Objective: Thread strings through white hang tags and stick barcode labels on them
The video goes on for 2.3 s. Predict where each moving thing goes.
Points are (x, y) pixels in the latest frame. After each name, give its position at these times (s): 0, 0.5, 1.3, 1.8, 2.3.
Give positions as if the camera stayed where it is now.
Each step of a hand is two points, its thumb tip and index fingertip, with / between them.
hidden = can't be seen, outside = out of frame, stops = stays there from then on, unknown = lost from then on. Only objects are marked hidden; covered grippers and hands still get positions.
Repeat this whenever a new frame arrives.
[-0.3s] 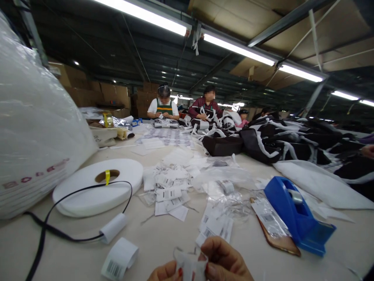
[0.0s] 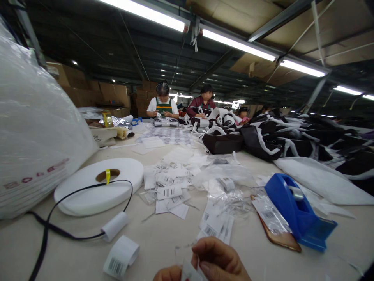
thin grey string: hidden (208, 248) (220, 235) (182, 267) (192, 268)

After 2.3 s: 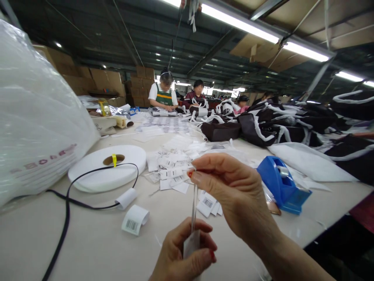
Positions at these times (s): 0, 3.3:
white hang tag: (192, 250) (186, 257)
thin grey string: (195, 201) (182, 211)
left hand: (212, 251)/(209, 233) (141, 219)/(131, 201)
right hand: (192, 175)/(195, 164) (195, 240)/(180, 242)

